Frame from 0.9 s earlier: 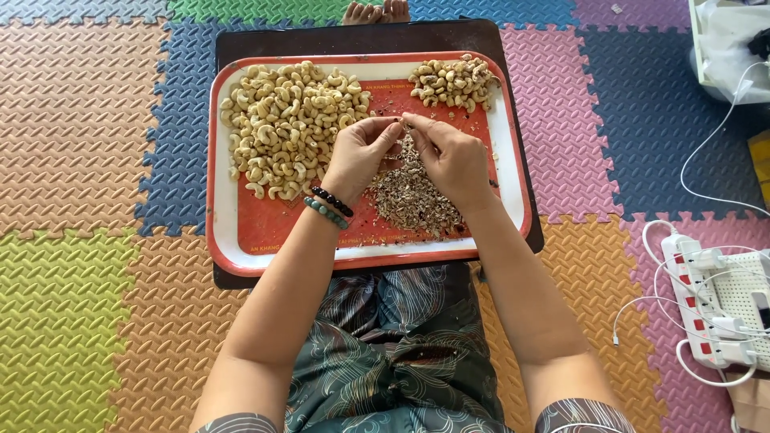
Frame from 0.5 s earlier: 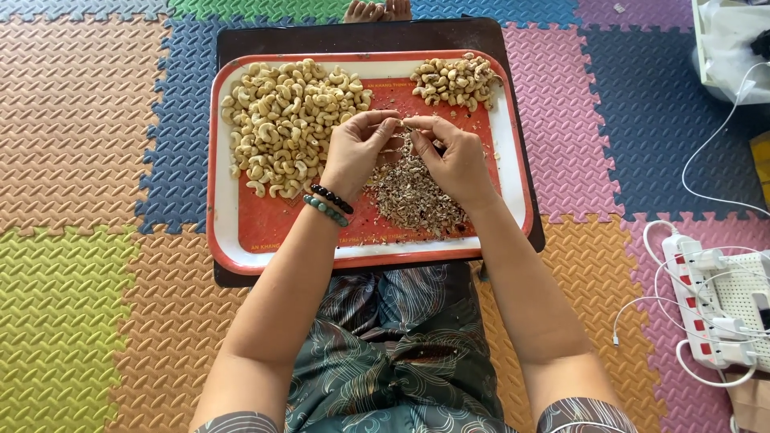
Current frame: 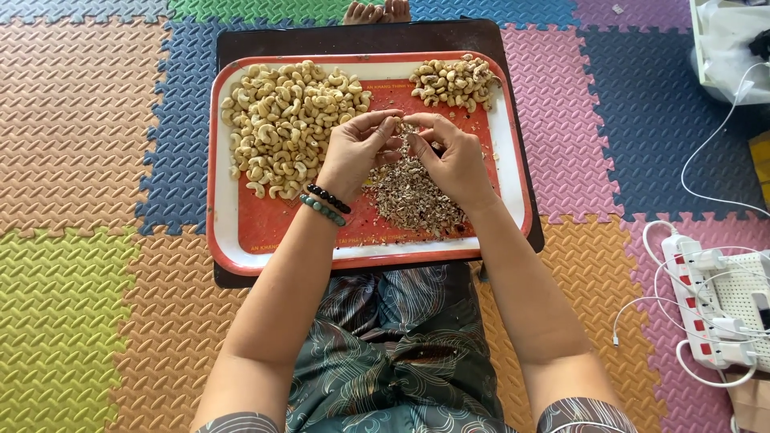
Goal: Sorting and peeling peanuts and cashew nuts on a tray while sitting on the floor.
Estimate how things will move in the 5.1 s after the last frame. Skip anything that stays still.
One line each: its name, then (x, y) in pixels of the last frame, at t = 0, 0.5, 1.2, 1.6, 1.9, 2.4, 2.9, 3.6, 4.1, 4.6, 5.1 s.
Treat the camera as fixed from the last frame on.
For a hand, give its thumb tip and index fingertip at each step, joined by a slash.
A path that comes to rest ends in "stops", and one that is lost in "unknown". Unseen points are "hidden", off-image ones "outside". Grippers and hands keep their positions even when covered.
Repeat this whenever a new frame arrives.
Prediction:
small dark-handled peeling knife: (437, 146) (439, 149) (438, 148) (437, 148) (437, 146) (434, 147) (439, 148) (441, 141) (437, 145) (434, 144) (522, 98)
left hand: (389, 118)/(394, 112) (389, 118)/(393, 117) (389, 115)/(394, 112) (389, 118)/(396, 119) (390, 116)/(395, 113) (390, 117)/(398, 114) (392, 116)/(396, 113) (401, 124)/(403, 113) (400, 123)/(401, 115) (403, 125)/(398, 118) (373, 115)/(366, 94)
right hand: (405, 135)/(403, 119) (406, 137)/(404, 116) (409, 134)/(400, 112) (408, 134)/(401, 118) (413, 132)/(402, 115) (409, 136)/(402, 114) (409, 137)/(404, 116) (414, 125)/(408, 112) (413, 130)/(407, 110) (413, 130)/(406, 114) (512, 89)/(538, 50)

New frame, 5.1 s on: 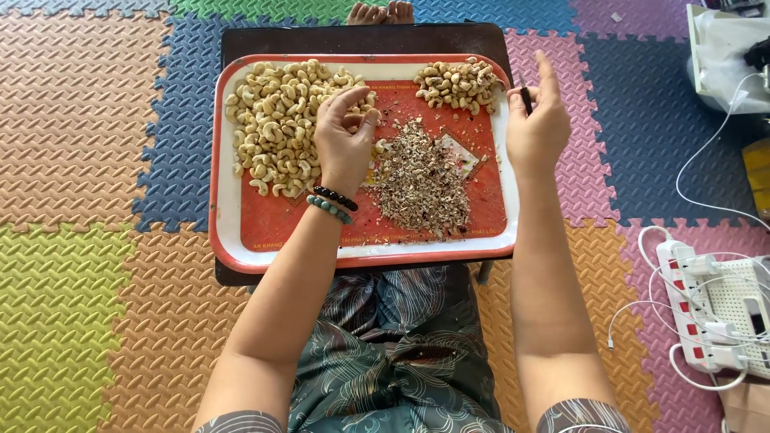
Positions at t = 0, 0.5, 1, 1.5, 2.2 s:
small dark-handled peeling knife: (526, 101) (486, 114) (453, 141) (445, 148) (445, 146)
cashew nut with skin patches: hidden (460, 110) (405, 117) stops
left hand: (378, 114)/(371, 93) (403, 130)/(405, 112) (405, 124)/(402, 107) stops
right hand: (515, 92)/(542, 54) (464, 111)/(482, 68) (427, 123)/(420, 101) (416, 130)/(409, 110) (420, 131)/(415, 109)

